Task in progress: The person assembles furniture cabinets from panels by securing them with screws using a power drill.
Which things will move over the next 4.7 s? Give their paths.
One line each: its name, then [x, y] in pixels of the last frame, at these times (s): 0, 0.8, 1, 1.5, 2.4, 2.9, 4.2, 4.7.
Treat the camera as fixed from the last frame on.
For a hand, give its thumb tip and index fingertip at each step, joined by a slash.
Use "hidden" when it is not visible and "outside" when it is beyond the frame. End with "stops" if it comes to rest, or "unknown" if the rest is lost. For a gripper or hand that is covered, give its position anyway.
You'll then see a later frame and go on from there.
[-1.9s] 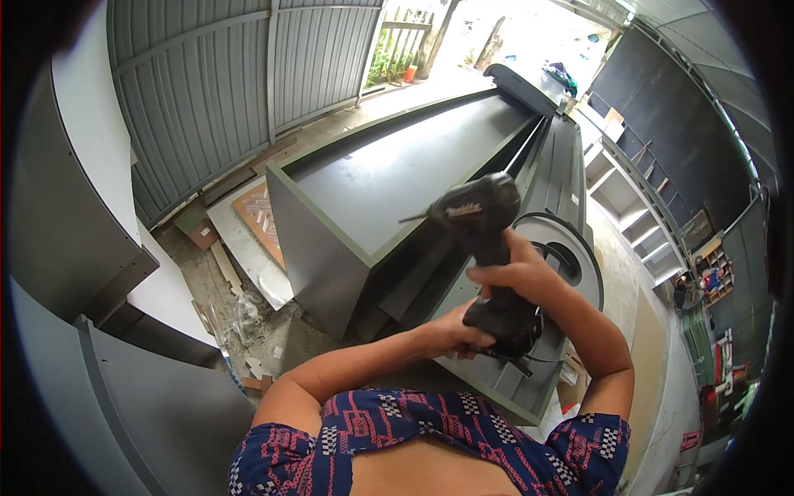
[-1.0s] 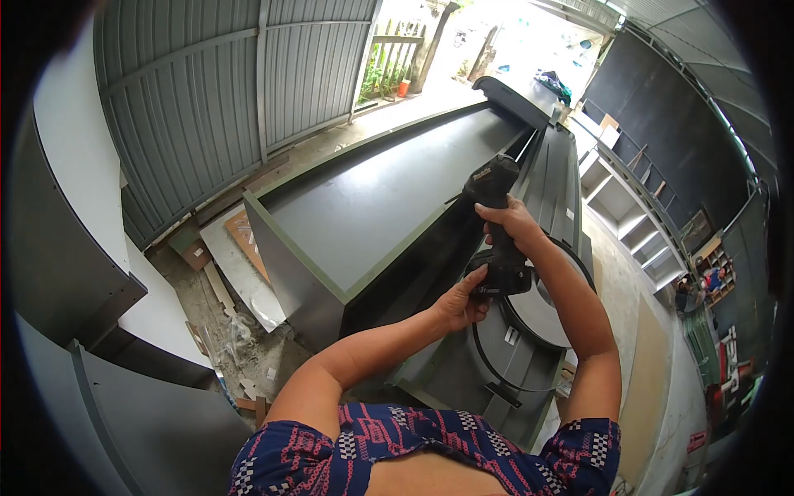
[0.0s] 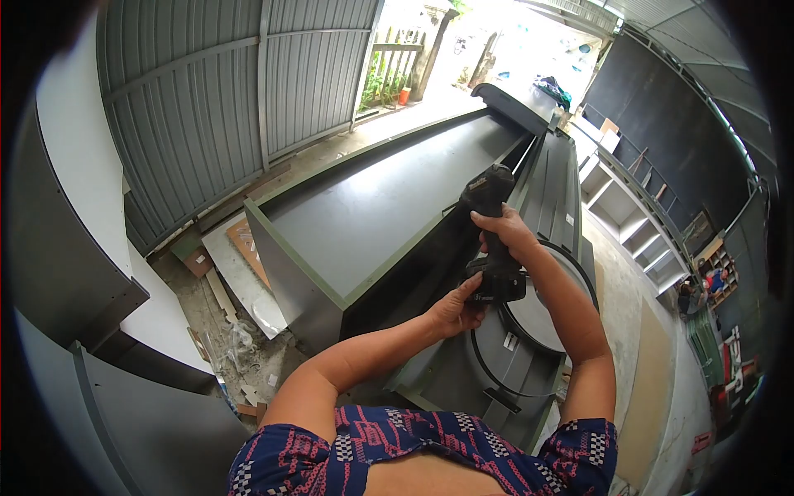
black cordless Makita drill: [495, 234] [505, 199] [499, 199] [497, 198] [475, 154] [417, 152] [406, 154] [365, 182]
left hand: [476, 274]/[488, 290] [399, 257]/[415, 226] [399, 257]/[415, 226] [399, 257]/[416, 226] [401, 257]/[414, 226] [404, 256]/[414, 226] [407, 252]/[414, 228] [387, 287]/[382, 242]
right hand: [471, 214]/[481, 214] [497, 171]/[502, 178] [492, 171]/[497, 177] [487, 173]/[493, 179] [462, 126]/[468, 133] [403, 124]/[412, 130] [394, 131]/[401, 134] [351, 160]/[352, 158]

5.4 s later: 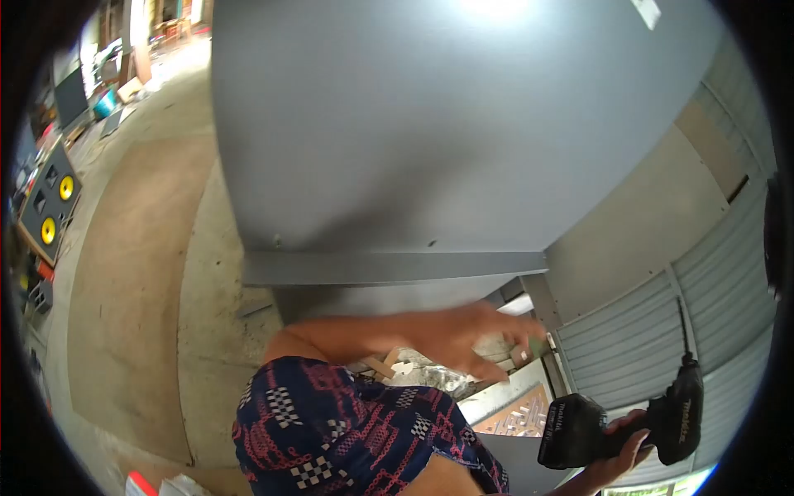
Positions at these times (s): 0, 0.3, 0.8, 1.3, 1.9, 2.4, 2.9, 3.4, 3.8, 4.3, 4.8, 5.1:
black cordless Makita drill: [630, 429] [647, 430] [613, 474] [604, 486] [553, 490] outside outside outside [166, 419] [99, 109] [159, 95] [198, 105]
left hand: [499, 378]/[541, 329] [296, 160]/[235, 106] [278, 162]/[261, 138] [273, 165]/[251, 128] [256, 163]/[240, 140] [241, 159]/[230, 143] [263, 161]/[254, 150] [276, 124]/[268, 116] [271, 137]/[267, 123] [138, 155]/[209, 151] [170, 121]/[186, 155] [202, 125]/[197, 162]
right hand: [648, 426]/[642, 416] [674, 434]/[674, 408] unknown

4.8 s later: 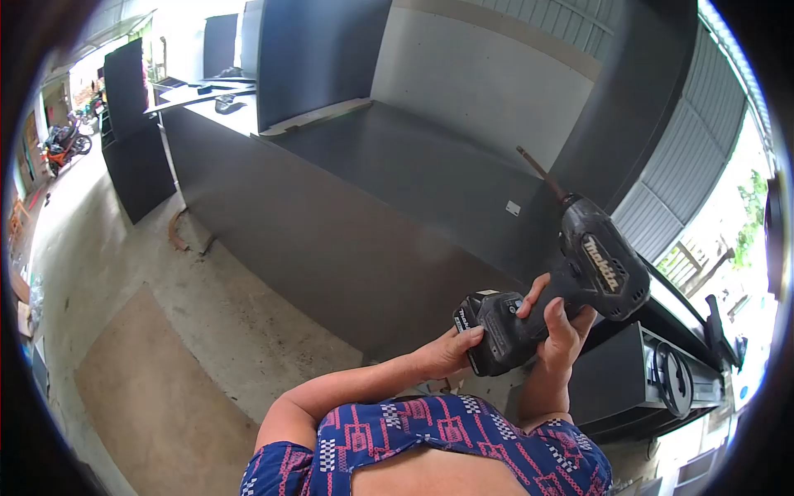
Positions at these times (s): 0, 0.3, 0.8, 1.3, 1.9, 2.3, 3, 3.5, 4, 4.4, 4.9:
black cordless Makita drill: [556, 300] [528, 274] [526, 288] [540, 310] [547, 321] [548, 320] [547, 320] [537, 302] [500, 280] [488, 281] [476, 285]
left hand: [476, 325]/[503, 324] [463, 294]/[494, 319] [473, 291]/[496, 328] [492, 313]/[501, 356] [508, 318]/[515, 357] [509, 318]/[516, 355] [509, 318]/[515, 356] [493, 303]/[508, 342] [456, 290]/[478, 328] [447, 293]/[466, 328] [439, 293]/[460, 328]
right hand: [558, 298]/[558, 263] [513, 260]/[521, 253] [514, 268]/[520, 268] [529, 287]/[538, 295] [546, 296]/[558, 301] [545, 297]/[556, 303] [544, 298]/[555, 303] [527, 278]/[540, 283] [482, 261]/[495, 264] [471, 261]/[482, 266] [461, 264]/[480, 263]

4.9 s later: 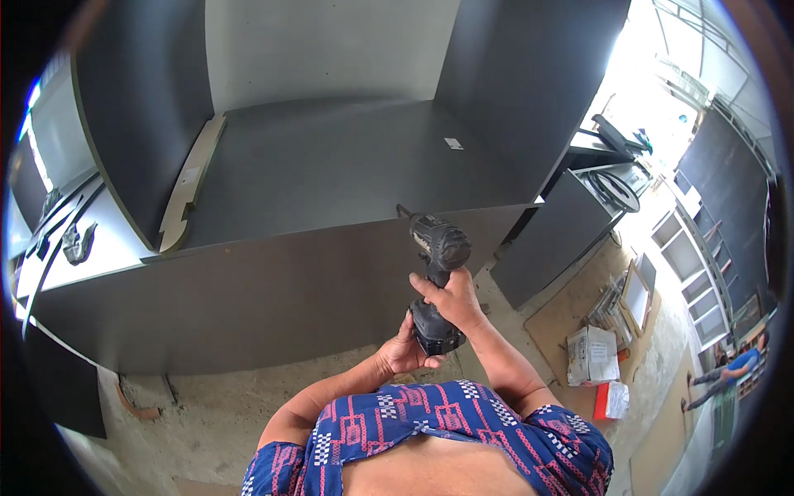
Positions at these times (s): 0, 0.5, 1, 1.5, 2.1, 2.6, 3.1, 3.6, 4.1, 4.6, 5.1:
black cordless Makita drill: [437, 280] [430, 277] [439, 267] [430, 262] [425, 270] [417, 271] [384, 281] [314, 282] [303, 280] [302, 282] [272, 278]
left hand: [404, 312]/[447, 324] [441, 327]/[436, 284] [465, 307]/[443, 259] [452, 292]/[437, 258] [447, 297]/[427, 251] [444, 298]/[427, 261] [411, 308]/[384, 269] [330, 314]/[303, 275] [313, 316]/[289, 280] [313, 316]/[289, 280] [288, 309]/[263, 274]
right hand: [414, 279]/[427, 257] [407, 275]/[424, 255] [423, 267]/[447, 236] [419, 268]/[440, 234] [448, 342]/[456, 289] [426, 336]/[438, 288] [408, 353]/[402, 291] [337, 352]/[336, 305] [331, 345]/[332, 309] [329, 345]/[329, 311] [306, 345]/[306, 296]

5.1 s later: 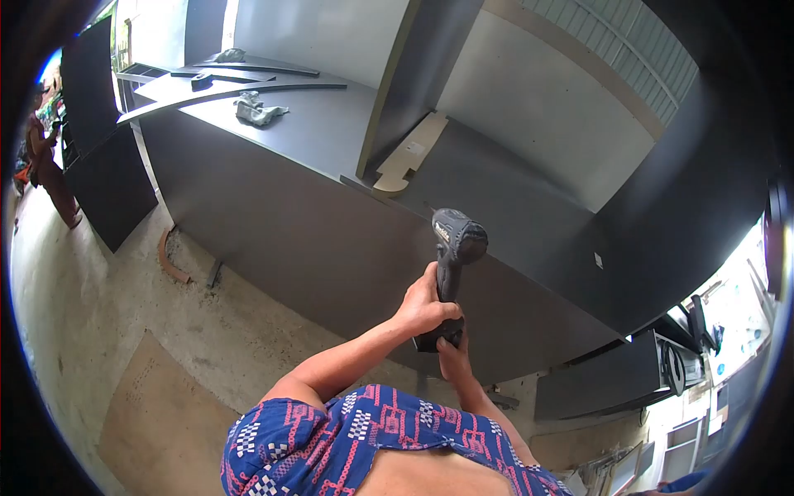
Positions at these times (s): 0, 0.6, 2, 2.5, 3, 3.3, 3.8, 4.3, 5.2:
black cordless Makita drill: [448, 278] [411, 250] [389, 248] [357, 245] [349, 245] [344, 245] [335, 245] [344, 246] [344, 244]
left hand: [457, 310]/[447, 271] [424, 279]/[408, 244] [404, 267]/[401, 243] [368, 261]/[372, 225] unknown
right hand: [435, 342]/[451, 306] [410, 317]/[420, 280] [430, 305]/[462, 261] [581, 459]/[525, 345] [580, 430]/[564, 343] [425, 351]/[427, 314] [481, 384]/[480, 349] [495, 448]/[499, 415] outside

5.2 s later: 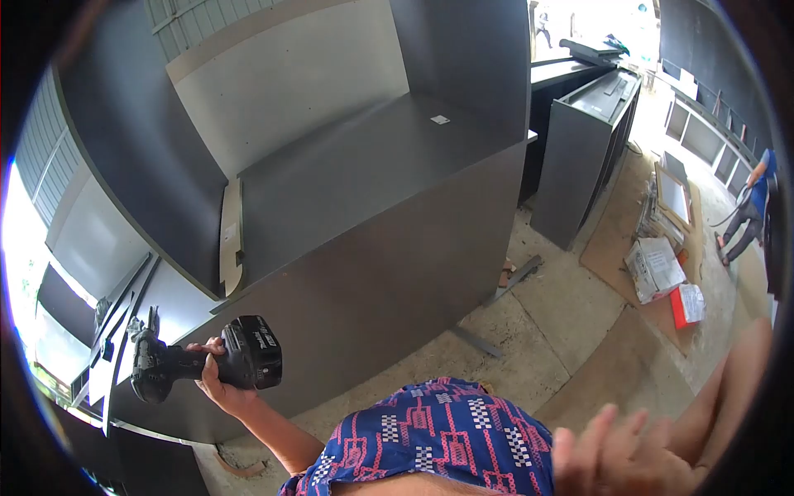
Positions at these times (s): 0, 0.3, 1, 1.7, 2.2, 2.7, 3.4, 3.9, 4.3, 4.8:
black cordless Makita drill: [201, 363] [203, 359] [204, 364] [235, 364] [245, 350] [248, 344] [250, 345] [250, 352] [281, 349] [278, 357]
left hand: [210, 361]/[194, 341] [213, 358]/[197, 337] [219, 367]/[200, 340] [256, 366]/[246, 355] [258, 354]/[252, 340] [264, 349]/[260, 339] [264, 349]/[256, 333] [275, 355]/[255, 339] [314, 365]/[300, 350] [303, 370]/[289, 352]
right hand: [618, 448]/[606, 418] [677, 452]/[651, 427] [487, 373]/[475, 349] [342, 417]/[309, 357] [319, 397]/[296, 344] [317, 391]/[301, 341] [311, 386]/[297, 340] [293, 371]/[276, 324] [268, 380]/[266, 340] [303, 380]/[284, 346]

